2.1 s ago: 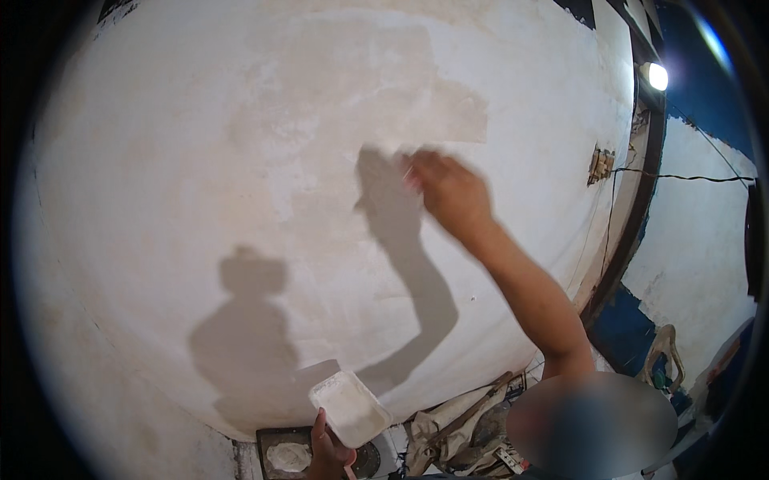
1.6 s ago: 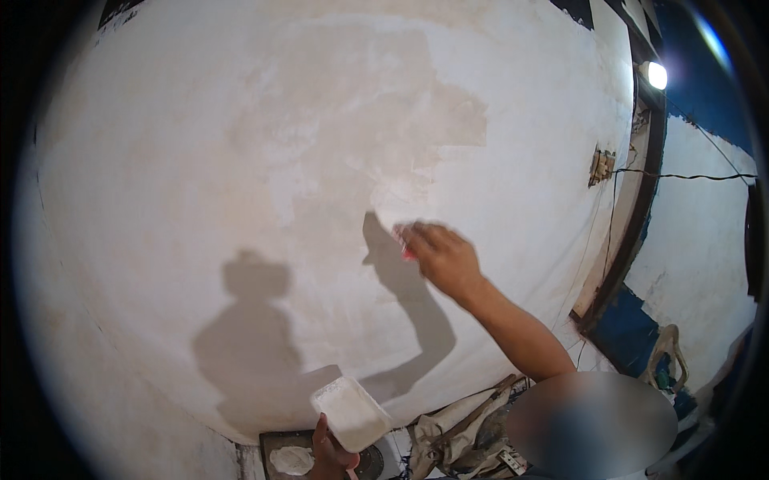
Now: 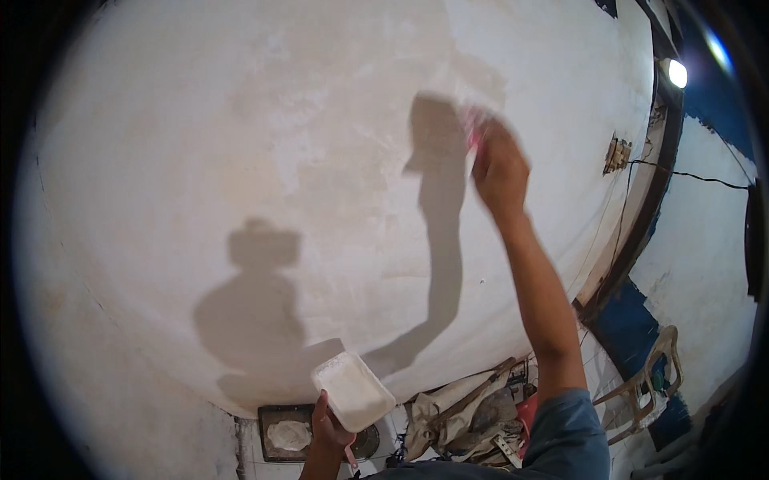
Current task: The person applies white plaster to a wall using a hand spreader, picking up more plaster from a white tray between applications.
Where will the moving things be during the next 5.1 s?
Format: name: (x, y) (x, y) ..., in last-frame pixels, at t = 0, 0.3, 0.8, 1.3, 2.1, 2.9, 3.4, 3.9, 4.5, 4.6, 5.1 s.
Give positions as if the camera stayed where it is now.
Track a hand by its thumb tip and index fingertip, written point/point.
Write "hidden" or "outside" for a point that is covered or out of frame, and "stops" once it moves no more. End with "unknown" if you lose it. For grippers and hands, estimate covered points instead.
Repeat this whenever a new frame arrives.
red plastic plaster spreader: (473, 128) (396, 159) (426, 176) (396, 297) (353, 383) (366, 360) (375, 361) (391, 351) (411, 274) (411, 276) (406, 292)
right hand: (471, 166)/(463, 146) (409, 188)/(394, 164) (438, 210)/(421, 191) (410, 305)/(406, 306) (358, 371)/(364, 365) (377, 354)/(380, 348) (394, 356)/(397, 352) (407, 357)/(400, 347) (424, 267)/(420, 271) (431, 274)/(427, 275) (422, 289)/(420, 292)

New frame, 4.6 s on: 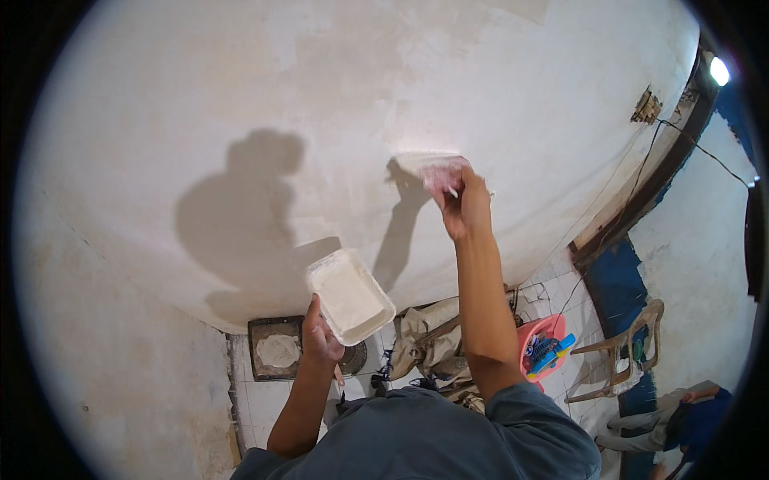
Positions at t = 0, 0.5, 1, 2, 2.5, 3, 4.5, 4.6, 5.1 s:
red plastic plaster spreader: (433, 170) (424, 188) (447, 180) (458, 99) (472, 126) (504, 131) (390, 140) (394, 163) (396, 161)
right hand: (455, 171)/(451, 171) (443, 187)/(441, 190) (465, 177)/(457, 171) (471, 85)/(474, 97) (467, 146)/(475, 141) (498, 151)/(502, 144) (403, 161)/(396, 144) (418, 175)/(410, 156) (410, 186)/(408, 165)

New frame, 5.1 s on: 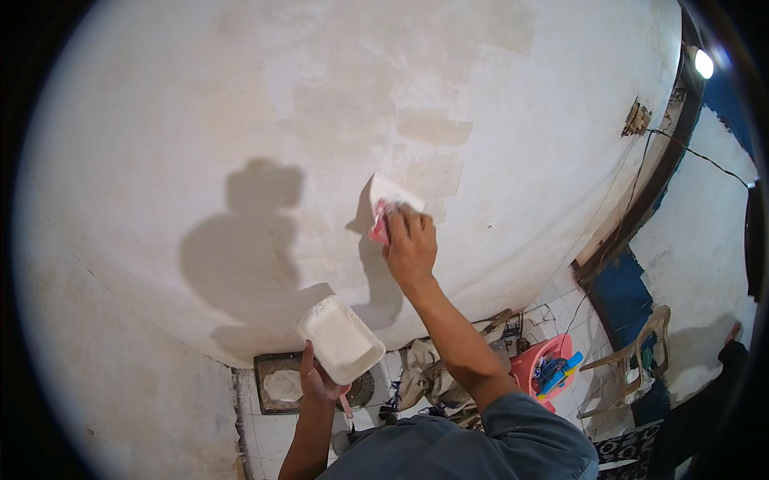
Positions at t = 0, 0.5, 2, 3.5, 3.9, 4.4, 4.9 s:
red plastic plaster spreader: (389, 205) (387, 227) (430, 176) (474, 177) (397, 196) (503, 162) (430, 150)
white plaster tray: (341, 340) (332, 347) (292, 338) (321, 339) (317, 339) (320, 338) (326, 334)
left hand: (308, 343)/(326, 329) (298, 350)/(315, 337) (260, 335)/(280, 324) (290, 336)/(308, 323) (282, 339)/(303, 326) (286, 336)/(305, 323) (290, 333)/(311, 320)
right hand: (404, 228)/(401, 208) (383, 239)/(393, 228) (424, 210)/(425, 190) (463, 190)/(471, 186) (404, 210)/(400, 194) (494, 174)/(495, 165) (433, 180)/(422, 162)

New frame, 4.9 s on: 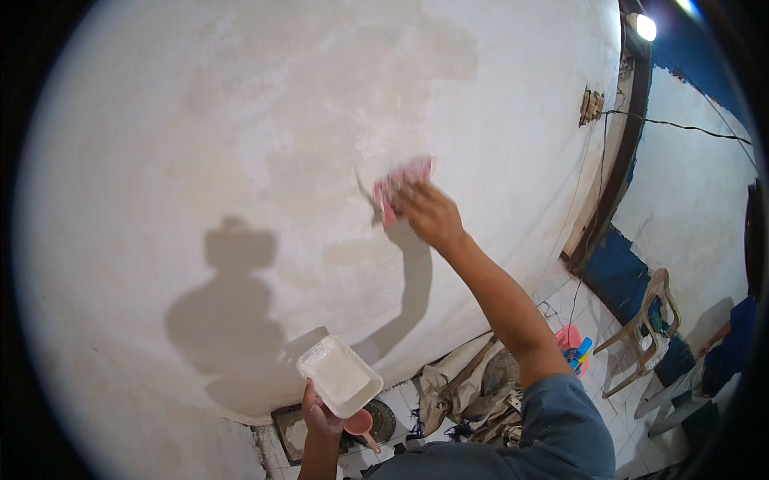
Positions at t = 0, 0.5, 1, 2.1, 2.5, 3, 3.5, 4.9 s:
red plastic plaster spreader: (399, 186) (360, 178) (391, 237) (368, 225) (450, 87) (363, 154) (448, 140) (349, 114)
right hand: (407, 212)/(394, 198) (384, 200)/(382, 179) (418, 244)/(404, 235) (396, 240)/(379, 232) (437, 101)/(438, 90) (384, 183)/(364, 159) (443, 160)/(442, 155) (358, 150)/(349, 133)

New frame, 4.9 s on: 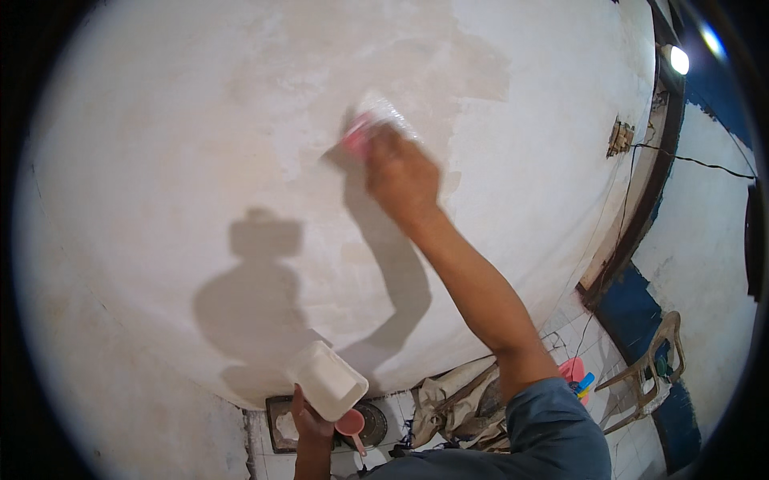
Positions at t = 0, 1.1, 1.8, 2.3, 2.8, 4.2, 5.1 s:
red plastic plaster spreader: (375, 125) (402, 108) (478, 170) (355, 253) (367, 259) (398, 233) (369, 286)
white plaster tray: (328, 380) (325, 386) (322, 386) (324, 384) (325, 385) (281, 399) (260, 408)
left hand: (295, 385)/(309, 369) (293, 391)/(308, 376) (292, 393)/(305, 378) (294, 390)/(308, 376) (295, 389)/(309, 375) (251, 401)/(266, 386) (229, 407)/(247, 395)
right hand: (381, 160)/(374, 143) (407, 143)/(409, 128) (474, 191)/(473, 183) (377, 260)/(358, 242) (379, 278)/(366, 254) (388, 264)/(385, 248) (372, 301)/(368, 283)

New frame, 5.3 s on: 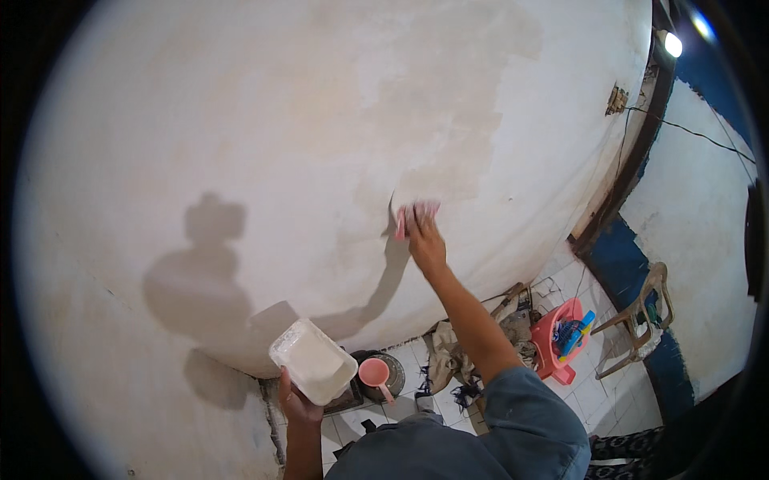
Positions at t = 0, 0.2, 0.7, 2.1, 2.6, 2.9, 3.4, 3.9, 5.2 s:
red plastic plaster spreader: (415, 211) (396, 298) (501, 142) (395, 242) (371, 276) (328, 354) (317, 356) (318, 358) (319, 337)
left hand: (281, 370)/(296, 352) (284, 369)/(298, 352) (279, 375)/(295, 358) (280, 372)/(295, 356) (294, 368)/(310, 351) (296, 365)/(313, 348) (300, 361)/(315, 347) (302, 363)/(314, 350) (292, 364)/(304, 348)
right hand: (413, 230)/(409, 211) (405, 304)/(401, 297) (500, 158)/(505, 150) (396, 265)/(391, 251) (385, 281)/(380, 275) (334, 337)/(333, 317) (322, 349)/(321, 323) (323, 349)/(321, 321) (321, 337)/(316, 311)

